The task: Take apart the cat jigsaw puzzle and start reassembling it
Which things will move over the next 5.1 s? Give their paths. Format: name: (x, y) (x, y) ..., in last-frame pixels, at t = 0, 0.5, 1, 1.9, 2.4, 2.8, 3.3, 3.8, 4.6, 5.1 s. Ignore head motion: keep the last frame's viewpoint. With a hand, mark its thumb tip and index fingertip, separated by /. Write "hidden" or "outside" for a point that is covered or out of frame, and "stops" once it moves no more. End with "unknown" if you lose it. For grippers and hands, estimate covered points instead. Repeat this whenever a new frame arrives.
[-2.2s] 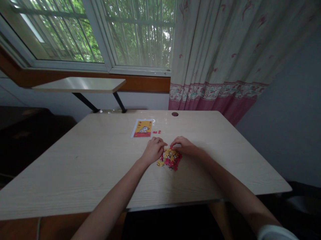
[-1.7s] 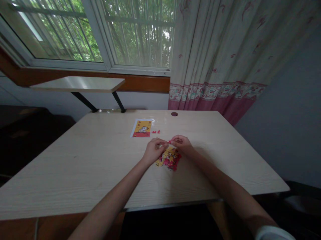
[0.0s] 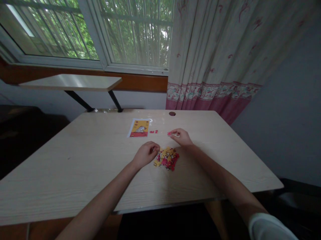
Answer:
red puzzle piece: (169, 134) (161, 132) stops
left hand: (158, 149)/(160, 150) (155, 144)/(156, 142) (157, 139)/(156, 134) (157, 139)/(156, 134) (157, 150)/(163, 149) (162, 155)/(165, 153) (161, 155)/(165, 153) (164, 147)/(164, 148) (163, 150)/(163, 153) (164, 147)/(162, 149)
right hand: (170, 135)/(170, 133) (162, 133)/(163, 131) (162, 132)/(162, 131) (162, 132)/(162, 131) (170, 147)/(168, 146) (169, 157)/(169, 153) (169, 157)/(171, 155) (167, 149)/(169, 149) (167, 151)/(167, 151) (176, 139)/(175, 139)

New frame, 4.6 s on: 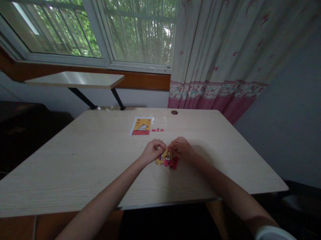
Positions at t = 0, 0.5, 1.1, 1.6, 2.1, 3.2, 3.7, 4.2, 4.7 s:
yellow puzzle piece: hidden (175, 136) (168, 142) (166, 143) (153, 138) stops
left hand: (165, 148)/(165, 151) (166, 146)/(164, 147) (164, 144)/(165, 141) (162, 144)/(163, 143) (150, 137)/(150, 137) (149, 133)/(151, 130) (149, 135)/(152, 130) (150, 137)/(153, 132) (151, 136)/(153, 133)
right hand: (169, 150)/(169, 150) (178, 138)/(177, 138) (172, 142)/(172, 143) (171, 144)/(171, 144) (172, 142)/(172, 143) (169, 138)/(167, 134) (159, 136)/(158, 131) stops

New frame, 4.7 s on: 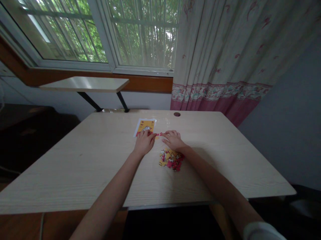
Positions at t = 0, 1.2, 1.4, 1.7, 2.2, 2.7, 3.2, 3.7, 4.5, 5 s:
yellow puzzle piece: hidden hidden hidden hidden hidden (171, 145) (171, 144) (176, 139) (178, 137) (163, 138)
left hand: (155, 138)/(156, 135) (161, 144)/(164, 142) (164, 148)/(168, 146) (166, 151)/(170, 150) (170, 153)/(171, 151) (170, 146)/(169, 147) (169, 144)/(168, 143) (167, 144)/(167, 143) (163, 149)/(164, 149) (161, 149)/(163, 150)
right hand: (162, 140)/(161, 134) (174, 139)/(171, 139) (176, 147)/(173, 145) (175, 154)/(173, 150) (176, 154)/(174, 150) (174, 149)/(173, 148) (172, 148)/(171, 142) (177, 142)/(177, 139) (179, 139)/(179, 136) (165, 139)/(165, 137)

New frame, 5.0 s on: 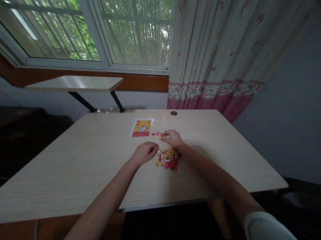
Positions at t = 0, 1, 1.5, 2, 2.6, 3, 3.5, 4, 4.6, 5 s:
left hand: (157, 149)/(159, 150) (158, 149)/(159, 150) (157, 149)/(162, 146) (158, 149)/(163, 147) (155, 146)/(158, 145) (159, 148)/(159, 149) (163, 151)/(164, 149) (166, 151)/(166, 150) (164, 143)/(163, 143) (166, 144)/(164, 144)
right hand: (161, 138)/(162, 136) (168, 136)/(168, 136) (176, 145)/(173, 143) (173, 149)/(171, 149) (173, 148)/(171, 147) (174, 148)/(171, 147) (174, 148)/(171, 148) (168, 152)/(168, 150) (168, 149)/(169, 147) (169, 146)/(170, 146)

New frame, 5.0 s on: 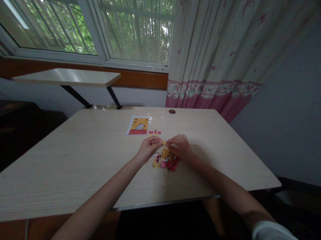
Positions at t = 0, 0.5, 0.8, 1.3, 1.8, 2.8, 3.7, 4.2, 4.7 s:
yellow puzzle piece: (164, 143) (171, 136) (176, 134) (169, 137) (161, 136) stops
left hand: (163, 143)/(161, 142) (162, 145)/(161, 143) (159, 151)/(158, 151) (158, 150)/(157, 152) (158, 150)/(157, 152) (158, 152)/(162, 152) (156, 150)/(163, 150) (158, 149)/(163, 149) (161, 144)/(161, 145)
right hand: (166, 145)/(167, 144) (174, 138)/(174, 138) (178, 135)/(179, 135) (171, 137)/(171, 137) (164, 136)/(164, 135) (167, 149)/(165, 148) (168, 146)/(165, 144) (167, 148)/(166, 146) (164, 147)/(164, 143)

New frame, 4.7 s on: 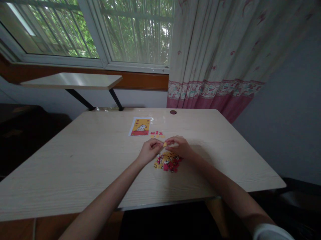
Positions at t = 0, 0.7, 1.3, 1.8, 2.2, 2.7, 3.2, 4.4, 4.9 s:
yellow puzzle piece with dark spot: (165, 144) (179, 131) (169, 137) stops
left hand: (163, 145)/(163, 146) (162, 150)/(163, 151) (163, 151)/(163, 153) (163, 150)/(163, 153) (162, 149)/(162, 151) (160, 148)/(160, 150) (160, 149)/(160, 151) (162, 150)/(163, 152) (163, 150)/(163, 152)
right hand: (165, 148)/(166, 144) (179, 133)/(180, 131) (171, 138)/(170, 136) (170, 140)/(166, 138) (170, 140)/(167, 137) (177, 142)/(173, 141) (174, 152)/(170, 150) stops

